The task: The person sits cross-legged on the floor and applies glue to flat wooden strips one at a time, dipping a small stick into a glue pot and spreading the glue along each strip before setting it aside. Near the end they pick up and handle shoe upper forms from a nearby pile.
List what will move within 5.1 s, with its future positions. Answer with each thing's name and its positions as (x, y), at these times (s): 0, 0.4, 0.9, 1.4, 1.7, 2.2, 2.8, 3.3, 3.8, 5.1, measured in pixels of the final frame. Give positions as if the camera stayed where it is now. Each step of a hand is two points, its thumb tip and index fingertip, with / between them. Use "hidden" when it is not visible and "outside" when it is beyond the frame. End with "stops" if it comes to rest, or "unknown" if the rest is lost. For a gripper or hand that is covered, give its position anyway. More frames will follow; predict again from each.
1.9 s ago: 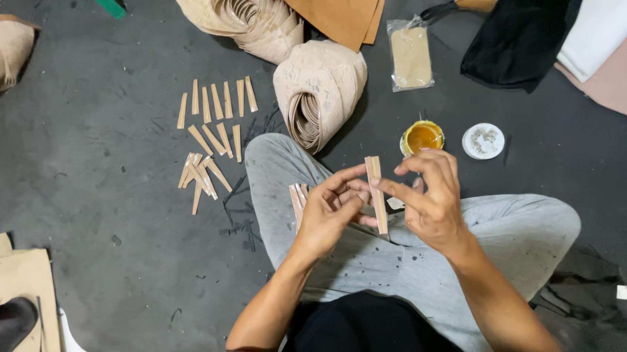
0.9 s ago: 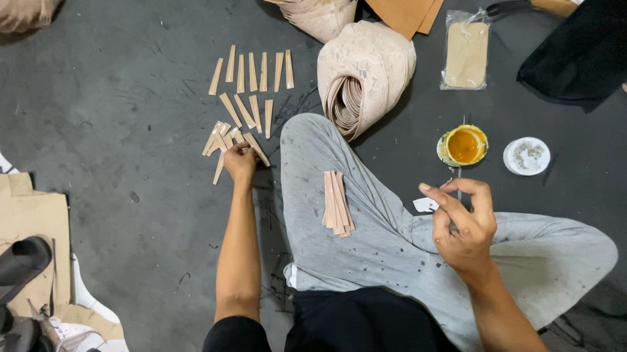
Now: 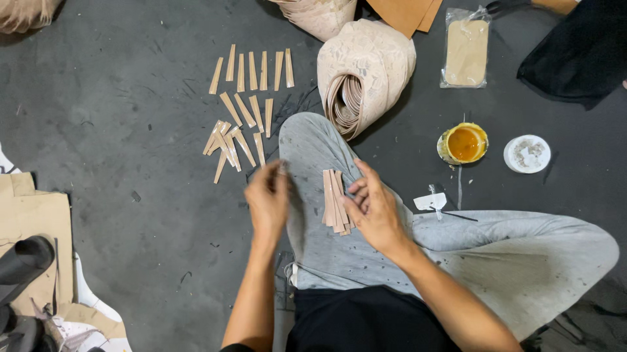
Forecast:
tapered tan strip: hidden hidden (309, 178) (338, 175) (332, 170) (341, 165) (413, 170) (430, 183) (421, 172) (273, 150)
stack of tan strips: (336, 201) (343, 208) (343, 219) (350, 221) stops
left hand: (282, 175)/(282, 166) (332, 196)/(329, 182) (304, 176)/(300, 167) (337, 187)/(338, 173) (328, 183)/(329, 168) (333, 173)/(336, 160) (405, 180)/(409, 152) (422, 191)/(429, 159) (414, 183)/(418, 148) (267, 151)/(264, 145)
right hand: (344, 201)/(358, 161) (338, 207)/(367, 155) (335, 221)/(357, 165) (349, 204)/(376, 156) (369, 202)/(392, 152) (455, 170)/(457, 140) (477, 172)/(462, 168) (465, 178)/(441, 152) (470, 202)/(445, 189) (451, 194)/(430, 173)

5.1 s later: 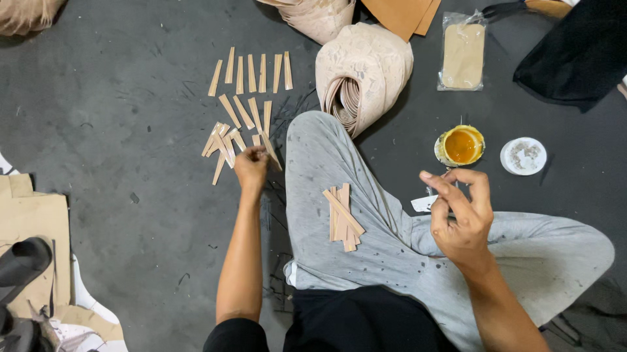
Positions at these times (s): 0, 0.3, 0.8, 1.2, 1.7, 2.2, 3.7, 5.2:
tapered tan strip: (344, 212) (344, 212) (339, 209) (363, 196) (389, 191) (381, 189) (442, 203) (324, 150)
stack of tan strips: (342, 221) (342, 221) (342, 221) (343, 214) (351, 212) (346, 217) stops
left hand: (265, 153)/(263, 147) (261, 161)/(263, 155) (307, 195)/(308, 187) (338, 220)/(336, 215) (337, 215)/(340, 211) (371, 198)/(376, 182) (428, 216)/(434, 175) (294, 167)/(296, 157)
right hand: (447, 195)/(426, 174) (435, 194)/(419, 172) (346, 226)/(355, 182) (367, 211)/(391, 163) (390, 207)/(418, 158) (474, 169)/(466, 137) (477, 192)/(450, 163) (328, 176)/(339, 134)

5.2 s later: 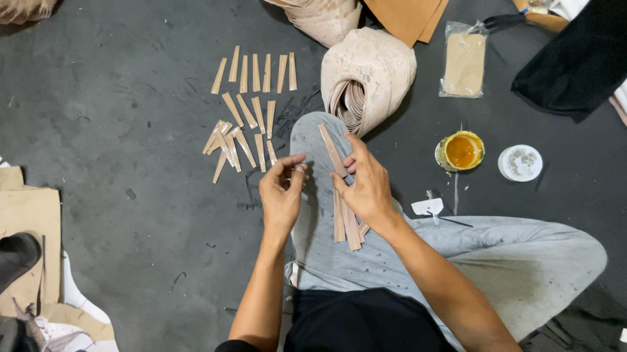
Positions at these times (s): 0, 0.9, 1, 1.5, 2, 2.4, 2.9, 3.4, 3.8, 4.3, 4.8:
tapered tan strip: (332, 151) (271, 122) (277, 116) stops
tapered tan strip: hidden hidden (396, 196) (404, 201) (411, 180) (434, 185) (428, 181) (453, 192) (437, 175) (447, 187) (383, 151)
left hand: (301, 167)/(302, 157) (270, 125)/(267, 121) (274, 120)/(271, 116) (264, 128)/(265, 120) (381, 184)/(384, 171) (423, 192)/(424, 179) (414, 191)/(418, 170) (436, 202)/(443, 171) (422, 185)/(426, 153) (429, 201)/(436, 166) (367, 163)/(364, 134)
right hand: (334, 176)/(347, 135) (384, 168)/(414, 127) (397, 172)/(426, 134) (405, 194)/(421, 159) (416, 181)/(439, 143) (444, 184)/(467, 149) (479, 174)/(465, 158) (479, 188)/(463, 163) (469, 225)/(448, 225) (471, 199)/(449, 183) (454, 216)/(426, 213)

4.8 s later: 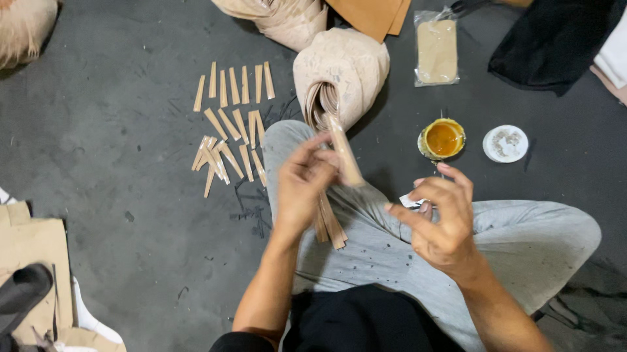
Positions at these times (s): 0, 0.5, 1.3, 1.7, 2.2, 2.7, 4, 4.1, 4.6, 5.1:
tapered tan strip: (344, 150) (267, 167) (260, 158) stops
tapered tan strip: hidden (316, 214) (316, 214) (315, 209) (309, 210) (343, 200) (396, 172) (403, 176) (398, 175) (339, 151)
stack of tan strips: (329, 223) (329, 223) (324, 212) (329, 185) (301, 165) stops
left hand: (332, 162)/(327, 135) (264, 176)/(261, 170) (276, 192)/(276, 181) (326, 218)/(305, 191) (309, 208)/(313, 201) (335, 207)/(336, 186) (388, 184)/(389, 150) (393, 191)/(395, 156) (384, 181)/(388, 152) (326, 164)/(322, 139)
right hand: (421, 206)/(391, 205) (409, 185)/(391, 171) (322, 213)/(339, 164) (325, 183)/(350, 137) (332, 194)/(332, 154) (441, 170)/(435, 135) (438, 207)/(412, 208) (448, 204)/(418, 191) (434, 198)/(399, 186) (421, 201)/(389, 195)

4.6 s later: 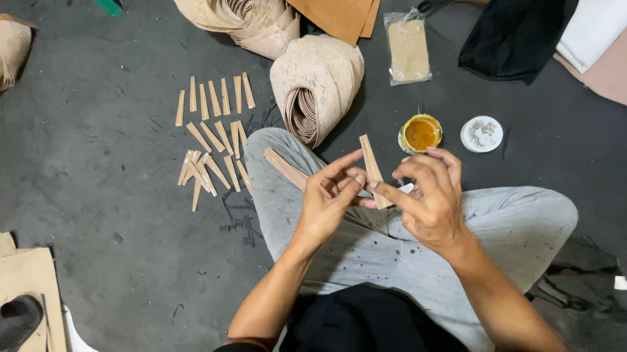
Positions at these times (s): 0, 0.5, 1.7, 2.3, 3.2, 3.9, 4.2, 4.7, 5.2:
tapered tan strip: (375, 172) (317, 154) (241, 207) stops
tapered tan strip: hidden hidden hidden (320, 172) (355, 183) (370, 180) (362, 172) (385, 178) (376, 173)
stack of tan strips: (286, 169) (286, 169) (282, 168) (310, 178) (291, 185) stops
left hand: (362, 180)/(364, 151) (305, 168)/(300, 144) (249, 193)/(246, 183) (302, 174)/(302, 167) (345, 199)/(345, 185) (365, 192)/(366, 180) (356, 187)/(357, 170) (378, 195)/(379, 164) (369, 191)/(369, 156)
right hand: (411, 192)/(376, 183) (399, 196)/(367, 192) (298, 185)/(301, 142) (318, 177)/(333, 130) (355, 192)/(377, 139) (444, 153)/(426, 129) (437, 151)/(422, 139) (415, 173)/(389, 151) (424, 192)/(394, 178)

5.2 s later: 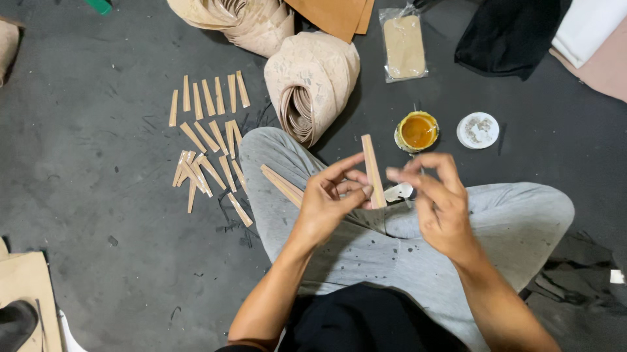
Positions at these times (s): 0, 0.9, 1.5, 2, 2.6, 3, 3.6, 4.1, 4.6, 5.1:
tapered tan strip: (373, 171) (287, 162) (232, 219) stops
tapered tan strip: (282, 186) (282, 186) (282, 186) (281, 184) (258, 178) (289, 171) (349, 164) (379, 176) (366, 170) (360, 166)
stack of tan strips: (286, 184) (286, 184) (286, 184) (284, 183) (296, 194) (322, 184) hidden hidden hidden hidden
left hand: (367, 190)/(366, 155) (281, 179)/(274, 157) (224, 229)/(225, 219) (252, 207)/(254, 195) (262, 192)/(264, 181) (286, 185)/(287, 170) (345, 182)/(342, 155) (374, 195)/(373, 157) (362, 190)/(359, 150) (351, 182)/(350, 148)
right hand: (423, 190)/(392, 176) (389, 192)/(360, 182) (305, 190)/(282, 171) (291, 194)/(296, 153) (310, 209)/(315, 161) (398, 157)/(391, 130) (432, 153)/(419, 139) (415, 167)/(386, 148) (411, 194)/(384, 192) (397, 190)/(363, 181)

